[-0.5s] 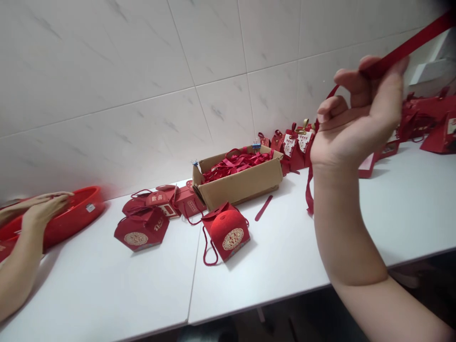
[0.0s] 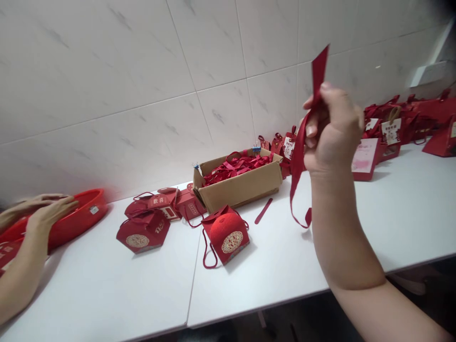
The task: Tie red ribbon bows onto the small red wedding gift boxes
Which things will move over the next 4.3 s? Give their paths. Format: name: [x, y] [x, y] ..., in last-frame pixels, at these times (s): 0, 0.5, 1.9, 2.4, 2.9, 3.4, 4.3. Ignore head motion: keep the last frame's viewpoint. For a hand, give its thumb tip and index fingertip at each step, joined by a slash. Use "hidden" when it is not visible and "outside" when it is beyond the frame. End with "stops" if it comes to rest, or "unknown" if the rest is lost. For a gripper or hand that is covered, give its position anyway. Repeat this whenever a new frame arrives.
small red gift box with cord handle: [227, 235] [227, 235] [227, 262] [227, 263] [227, 262] [220, 265] [207, 276]
red satin ribbon: [302, 133] [265, 216] [265, 230] [265, 229] [265, 230] [256, 234] [241, 239]
right hand: [328, 84]/[309, 111] [234, 183]/[261, 186] [239, 221]/[250, 213] [238, 225]/[251, 224] [240, 225]/[252, 225] [234, 225]/[247, 221] [208, 242]/[207, 235]

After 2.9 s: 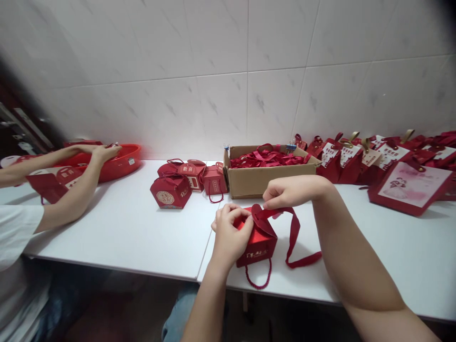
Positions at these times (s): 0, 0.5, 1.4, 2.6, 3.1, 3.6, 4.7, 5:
small red gift box with cord handle: [256, 237] [251, 237] [248, 239] [251, 237] [246, 234] [247, 237] stops
red satin ribbon: [294, 222] [283, 224] [269, 223] [262, 206] [263, 212] [262, 217] stops
left hand: [250, 216]/[254, 222] [244, 211]/[246, 216] [225, 208]/[227, 210] [242, 225]/[233, 212] [220, 212]/[218, 206] [221, 212]/[222, 205] [222, 212]/[216, 212] [221, 213]/[216, 215]
right hand: [269, 210]/[281, 214] [262, 208]/[274, 209] [239, 214]/[236, 209] [239, 169]/[247, 179] [240, 197]/[240, 200] [232, 206]/[236, 213] [238, 200]/[247, 206] [233, 209]/[241, 212]

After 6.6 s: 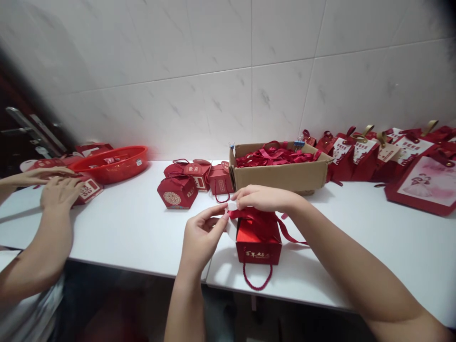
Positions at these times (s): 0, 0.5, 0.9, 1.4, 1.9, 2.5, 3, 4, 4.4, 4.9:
red satin ribbon: [269, 218] [268, 218] [267, 217] [236, 213] [264, 219] [260, 215] [260, 188] [235, 213] [239, 213] [256, 221]
left hand: [231, 215]/[229, 208] [231, 215]/[229, 213] [233, 216]/[231, 212] [149, 216]/[168, 194] [227, 232]/[229, 244] [224, 203]/[229, 200] [233, 172]/[234, 169] [215, 170]/[216, 169] [207, 167]/[214, 168] [226, 147]/[229, 150]
right hand: [241, 209]/[238, 212] [242, 209]/[240, 212] [241, 209]/[244, 216] [254, 191]/[258, 197] [309, 267]/[298, 252] [304, 204]/[296, 209] [262, 159]/[258, 164] [290, 249]/[280, 253] [284, 206]/[286, 210] [284, 168]/[279, 165]

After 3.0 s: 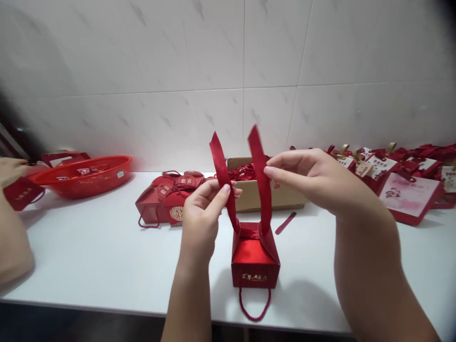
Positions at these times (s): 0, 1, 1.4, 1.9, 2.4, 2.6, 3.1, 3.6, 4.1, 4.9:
small red gift box with cord handle: [255, 258] [255, 258] [255, 258] [257, 266] [260, 279] [259, 279] [267, 282] [267, 277] stops
red satin ribbon: [263, 204] [236, 232] [238, 231] [259, 240] [264, 257] [264, 255] [281, 258] [284, 256] [287, 188] [279, 189]
left hand: [233, 187]/[234, 184] [214, 185]/[214, 183] [207, 181]/[213, 183] [229, 162]/[230, 164] [240, 147]/[236, 153] [241, 144]/[237, 152] [267, 145]/[259, 157] [289, 147]/[277, 155] [295, 164]/[277, 165] [276, 190]/[276, 179]
right hand: [265, 174]/[259, 179] [291, 269]/[280, 275] [281, 221]/[284, 226] [285, 183]/[279, 180] [287, 139]/[279, 152] [284, 132]/[274, 147] [309, 130]/[290, 144] [288, 148]/[284, 150] [296, 141]/[284, 158] [289, 172]/[292, 192]

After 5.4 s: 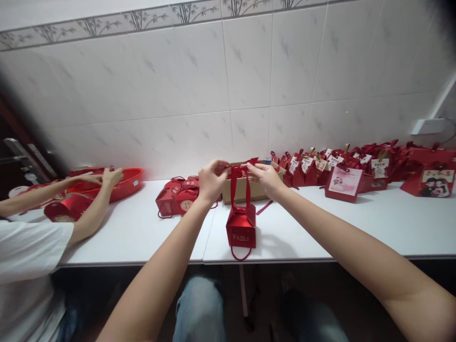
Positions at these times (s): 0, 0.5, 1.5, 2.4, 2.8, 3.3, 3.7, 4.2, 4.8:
small red gift box with cord handle: [241, 228] [241, 228] [241, 228] [232, 224] [231, 224] [229, 225] [237, 223] stops
red satin ribbon: [240, 176] [244, 202] [243, 214] [233, 214] [232, 213] [235, 213] [240, 205] [242, 200] [239, 202]
left hand: [232, 169]/[231, 167] [203, 184]/[199, 183] [212, 210]/[211, 207] [224, 211]/[216, 221] [223, 210]/[213, 220] [220, 211]/[211, 219] [229, 211]/[220, 218] [228, 199]/[224, 197] [237, 197]/[232, 192]
right hand: [246, 164]/[242, 168] [280, 200]/[276, 205] [279, 215]/[281, 204] [237, 214]/[251, 222] [239, 207]/[251, 214] [244, 207]/[250, 216] [245, 198]/[243, 199] [244, 198]/[240, 195] [239, 204]/[239, 198]

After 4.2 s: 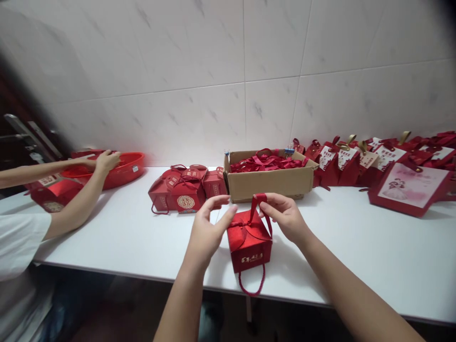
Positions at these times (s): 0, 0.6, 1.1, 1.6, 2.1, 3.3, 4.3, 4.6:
small red gift box with cord handle: [249, 243] [252, 244] [251, 244] [248, 244] [243, 250] [247, 250] stops
red satin ribbon: [256, 207] [251, 210] [251, 214] [248, 217] [240, 228] [244, 216] [245, 218] [242, 220]
left hand: [235, 206]/[229, 200] [249, 203]/[242, 193] [252, 208]/[249, 207] [234, 221]/[226, 229] [234, 226]/[236, 250] [240, 223]/[241, 216] [239, 219]/[241, 216] [242, 225]/[239, 226]
right hand: [259, 205]/[254, 200] [252, 214]/[251, 203] [251, 215]/[246, 207] [250, 218]/[246, 220] [242, 226]/[235, 227] [247, 219]/[247, 210] [242, 223]/[242, 228] [245, 221]/[241, 226]

